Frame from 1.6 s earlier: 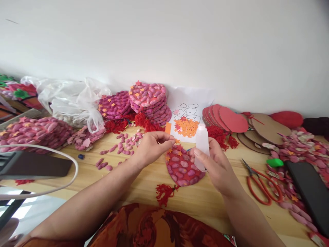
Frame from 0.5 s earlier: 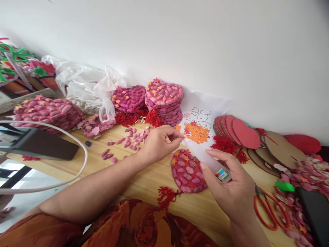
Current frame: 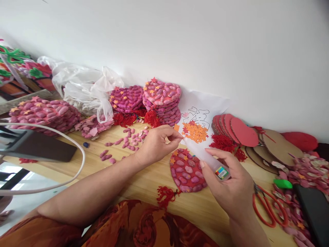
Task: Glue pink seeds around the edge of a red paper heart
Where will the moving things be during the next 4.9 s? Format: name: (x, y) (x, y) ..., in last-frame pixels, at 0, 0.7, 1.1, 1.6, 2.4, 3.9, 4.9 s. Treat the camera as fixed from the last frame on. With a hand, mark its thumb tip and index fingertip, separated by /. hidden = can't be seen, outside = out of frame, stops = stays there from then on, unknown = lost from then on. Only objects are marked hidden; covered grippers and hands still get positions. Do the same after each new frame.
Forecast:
translucent white glue bottle: (207, 158) (208, 159) (227, 147) (230, 149) (225, 150) stops
small orange star: (184, 138) (183, 139) (186, 142) (188, 145) (178, 154) (178, 155) hidden
left hand: (178, 139)/(182, 140) (180, 140)/(182, 141) (186, 144)/(182, 144) (187, 146)/(184, 145) (178, 163)/(182, 164) (175, 160)/(180, 161) (177, 166)/(180, 167)
right hand: (203, 162)/(207, 151) (207, 160)/(209, 151) (238, 148)/(223, 145) (238, 151)/(227, 145) (235, 154)/(224, 148) (231, 153)/(226, 146) (232, 152)/(223, 146)

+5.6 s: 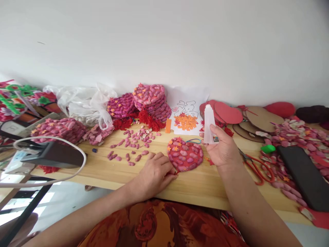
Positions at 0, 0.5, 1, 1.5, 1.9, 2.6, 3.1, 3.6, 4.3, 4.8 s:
translucent white glue bottle: (209, 126) (203, 130) (199, 132) (198, 132) (195, 134) (196, 132) stops
seed-covered heart ornament with tassel: (185, 155) (180, 160) (175, 163) (171, 173) (166, 181) (165, 191) (164, 189) (153, 118) (149, 87) (148, 89)
left hand: (176, 175)/(172, 175) (158, 175)/(160, 176) (162, 175)/(155, 174) (156, 186)/(153, 179) (144, 203)/(146, 199) (152, 222)/(156, 214) (151, 214)/(157, 209) (143, 137)/(143, 136) (150, 94)/(144, 96) (148, 99)/(145, 101)
right hand: (209, 125)/(209, 125) (201, 128)/(202, 128) (197, 130)/(198, 130) (197, 131)/(197, 131) (193, 133)/(194, 132) (195, 132)/(196, 131) stops

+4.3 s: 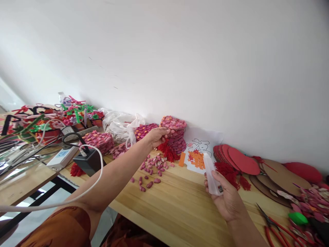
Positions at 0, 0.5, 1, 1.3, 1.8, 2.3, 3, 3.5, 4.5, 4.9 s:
translucent white glue bottle: (212, 175) (212, 175) (211, 175) (212, 174) (215, 173) (218, 170) (214, 170) (205, 174) (195, 179) (194, 178)
left hand: (174, 130)/(169, 130) (171, 132)/(168, 133) (169, 134)/(165, 136) (167, 135)/(163, 136) (151, 141)/(150, 148) (152, 146)/(152, 149) (163, 156)/(166, 154) (211, 198)/(206, 176) (206, 199)/(200, 187) (206, 199)/(200, 186)
right hand: (210, 171)/(210, 170) (209, 171)/(210, 171) (211, 171)/(210, 170) (211, 171)/(210, 170) (212, 170)/(212, 170) (216, 167)/(215, 167) (213, 169)/(215, 166) (206, 177)/(204, 170) (311, 239)/outside outside

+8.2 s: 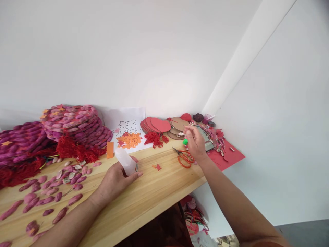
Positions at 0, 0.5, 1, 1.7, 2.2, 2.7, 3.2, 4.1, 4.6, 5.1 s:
translucent white glue bottle: (126, 161) (124, 160) (116, 154) (126, 154) (169, 127) (166, 129) (167, 136) (172, 157) (168, 145) (158, 134)
red paper heart with tassel: (161, 125) (161, 125) (161, 125) (161, 125) (161, 125) (159, 124) (152, 131) (131, 152) (138, 185) (136, 183)
left hand: (141, 169)/(136, 164) (141, 169)/(136, 164) (133, 168)/(131, 164) (136, 168)/(133, 165) (135, 162)/(134, 157) (136, 164)/(135, 160) (136, 163)/(135, 160) (120, 157)/(118, 146) (133, 179)/(132, 167) (127, 168)/(126, 168)
right hand: (188, 130)/(185, 127) (149, 151)/(148, 146) (109, 176)/(116, 154) (115, 166)/(120, 161) (160, 129)/(163, 127) (161, 132)/(165, 130) unknown

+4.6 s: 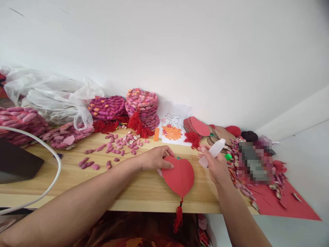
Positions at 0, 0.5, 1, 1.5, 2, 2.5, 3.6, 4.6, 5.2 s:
translucent white glue bottle: (212, 153) (203, 138) (205, 140) (201, 140) (189, 147) (194, 145) (193, 150) (197, 150) (195, 152)
red paper heart with tassel: (178, 176) (174, 173) (174, 173) (175, 172) (174, 170) (173, 174) (173, 177) stops
left hand: (175, 169)/(174, 158) (168, 156)/(166, 155) (168, 156)/(167, 156) (174, 157)/(176, 158) (183, 202)/(176, 190) (175, 168)/(176, 160) (175, 175)/(177, 158) (175, 178)/(175, 155) (176, 177)/(173, 151)
right hand: (201, 147)/(201, 146) (191, 133)/(194, 131) (194, 136)/(196, 134) (192, 137)/(192, 136) (180, 153)/(181, 152) (183, 146)/(183, 149) (183, 150)/(182, 152) stops

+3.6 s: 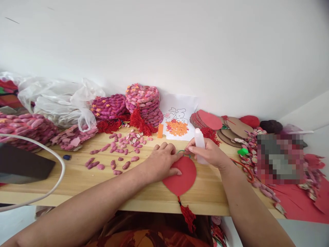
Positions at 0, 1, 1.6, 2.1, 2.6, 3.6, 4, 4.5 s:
red paper heart with tassel: (180, 175) (179, 177) (180, 175) (176, 176) (176, 174) (174, 169) stops
left hand: (181, 173)/(183, 155) (181, 176)/(181, 151) (182, 176)/(179, 148) (174, 173)/(180, 158) (176, 171)/(179, 165) (196, 230)/(183, 176) (186, 207)/(180, 176) (117, 170)/(116, 157)
right hand: (188, 147)/(188, 149) (191, 147)/(187, 146) (189, 149)/(187, 149) (186, 149)/(182, 148) (188, 141)/(186, 140) (185, 140)/(186, 141) (182, 144)/(183, 143) (181, 145)/(182, 144)

